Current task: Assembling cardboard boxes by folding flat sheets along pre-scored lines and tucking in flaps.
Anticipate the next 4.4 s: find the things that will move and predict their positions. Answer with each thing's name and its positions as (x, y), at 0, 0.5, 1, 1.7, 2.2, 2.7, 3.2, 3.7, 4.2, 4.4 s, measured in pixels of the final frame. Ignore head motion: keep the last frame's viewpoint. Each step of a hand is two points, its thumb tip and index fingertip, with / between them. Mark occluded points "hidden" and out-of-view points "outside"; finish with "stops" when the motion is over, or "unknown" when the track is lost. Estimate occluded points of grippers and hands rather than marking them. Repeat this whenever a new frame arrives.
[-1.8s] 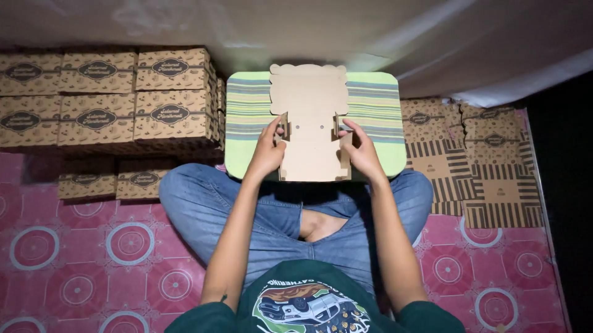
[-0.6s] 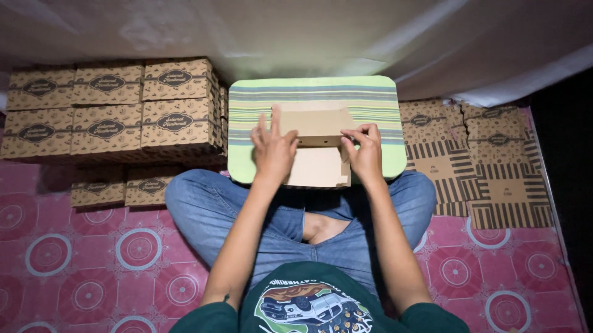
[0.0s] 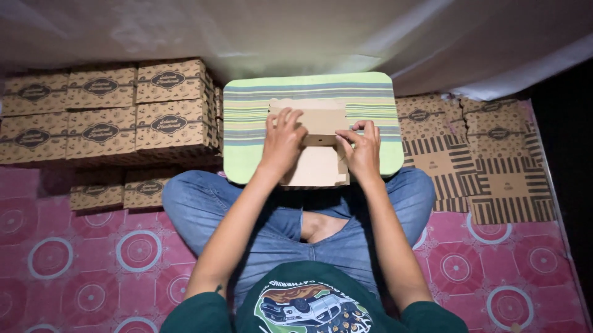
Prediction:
left hand: (303, 146)/(305, 136) (285, 157)/(278, 131) (272, 154)/(270, 129) (276, 152)/(266, 133) (274, 147)/(273, 142) (278, 151)/(276, 143) (277, 150)/(270, 143) (334, 143)/(332, 142) (335, 149)/(336, 143) (334, 150)/(337, 142)
right hand: (337, 139)/(338, 134) (335, 137)/(339, 133) (280, 148)/(280, 144) (282, 151)/(280, 145) (281, 152)/(282, 147) (290, 151)/(285, 151) (349, 145)/(352, 142) (345, 156)/(345, 152) (344, 144)/(341, 144) (342, 144)/(340, 145)

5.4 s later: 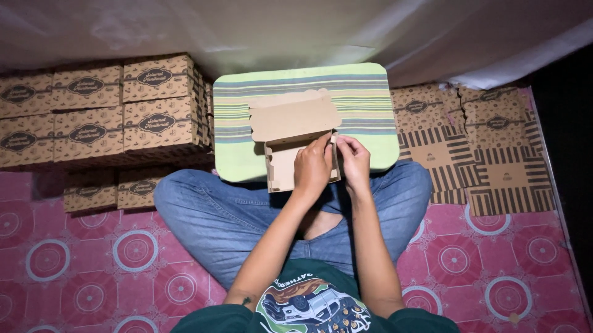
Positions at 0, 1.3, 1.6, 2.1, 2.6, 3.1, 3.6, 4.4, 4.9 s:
brown printed cardboard box: (296, 141) (301, 132) (298, 135) (299, 150) (295, 161) (293, 163) (290, 164) (291, 165) (285, 160)
left hand: (329, 148)/(330, 137) (266, 118)/(267, 101) (270, 124)/(260, 104) (277, 135)/(270, 114) (261, 118)/(265, 114) (265, 120)/(270, 120) (266, 120)/(271, 120) (275, 129)/(273, 120) (259, 121)/(258, 114)
right hand: (339, 139)/(337, 136) (334, 117)/(334, 104) (335, 115)/(334, 108) (272, 93)/(272, 90) (277, 123)/(274, 116) (276, 126)/(275, 121) (276, 128)/(275, 121) (281, 129)/(284, 123) (285, 136)/(276, 129)

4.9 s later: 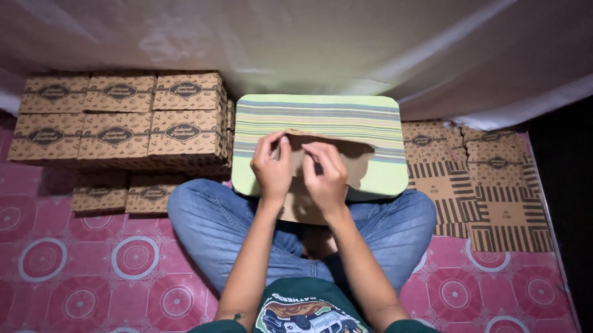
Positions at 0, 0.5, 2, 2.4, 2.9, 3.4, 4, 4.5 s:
brown printed cardboard box: (306, 176) (318, 178) (316, 192) (328, 192) (329, 193) (331, 194) (330, 196) (325, 199)
left hand: (284, 138)/(284, 131) (280, 131)/(267, 119) (306, 158)/(309, 157) (330, 165)/(333, 162) stops
right hand: (309, 153)/(302, 147) (361, 151)/(364, 149) (326, 161)/(327, 158) (337, 159)/(337, 160) (340, 160)/(337, 162) (340, 162)/(340, 158) (342, 166)/(341, 159) (344, 168)/(343, 162)

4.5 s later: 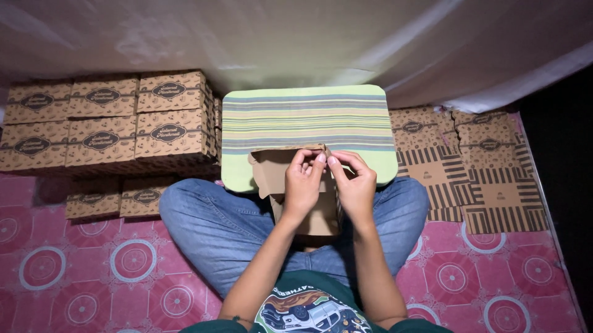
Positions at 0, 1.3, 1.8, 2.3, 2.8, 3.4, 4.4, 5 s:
brown printed cardboard box: (315, 191) (306, 142) (308, 118) (310, 128) (311, 133) stops
left hand: (323, 157)/(321, 151) (266, 100)/(267, 86) (270, 100)/(277, 83) (280, 148)/(287, 136) (280, 156)/(286, 143) (280, 156)/(284, 145) (309, 137)/(302, 113) (295, 136)/(277, 118)
right hand: (332, 159)/(331, 154) (348, 101)/(352, 101) (342, 93)/(340, 75) (345, 143)/(339, 130) (344, 152)/(337, 139) (344, 154)/(337, 141) (327, 131)/(331, 106) (334, 138)/(344, 122)

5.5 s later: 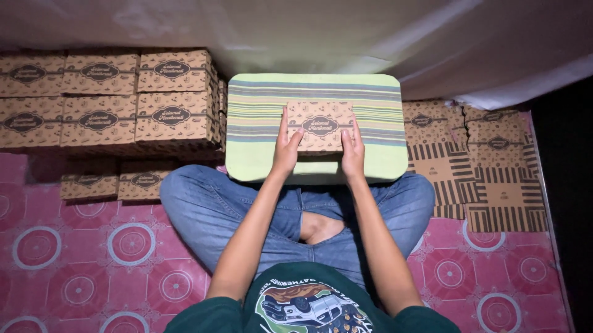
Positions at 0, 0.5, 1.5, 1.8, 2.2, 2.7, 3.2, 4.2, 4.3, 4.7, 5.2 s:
brown printed cardboard box: (320, 128) (317, 124) (234, 133) (124, 150) (44, 188) (72, 179) (88, 162) hidden hidden hidden hidden
left hand: (302, 130)/(285, 107) (296, 137)/(266, 118) (233, 160)/(219, 150) (125, 182)/(125, 186) (38, 210)/(50, 209) (56, 197)/(74, 208) (102, 174)/(83, 154) (312, 138)/(309, 124) stops
right hand: (344, 132)/(353, 116) (348, 136)/(360, 118) (316, 148)/(322, 129) (324, 146)/(328, 130) (339, 148)/(339, 136) (351, 150)/(350, 139) (434, 149)/(435, 144) (453, 138)/(465, 131) (454, 138)/(470, 127) (463, 132)/(475, 121) (464, 134)/(474, 124)

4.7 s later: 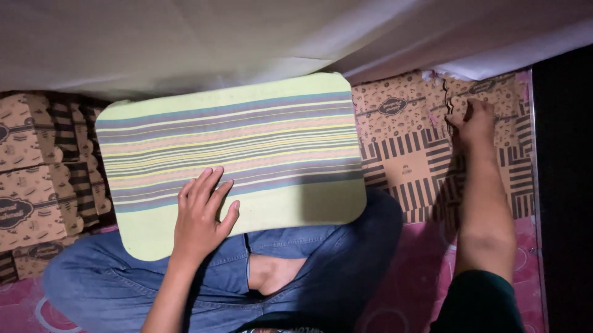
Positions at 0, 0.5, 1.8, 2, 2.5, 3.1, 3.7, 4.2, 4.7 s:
flat printed cardboard sheet: (496, 150) (496, 150) (533, 167) (540, 177) (517, 164) (452, 157) (421, 135) (418, 136) (401, 134)
right hand: (451, 118)/(469, 100) (452, 117)/(466, 101) outside outside (578, 165)/outside (487, 104)/(503, 80) (375, 116)/(386, 108) (444, 159)/(471, 154) (431, 158)/(454, 150)

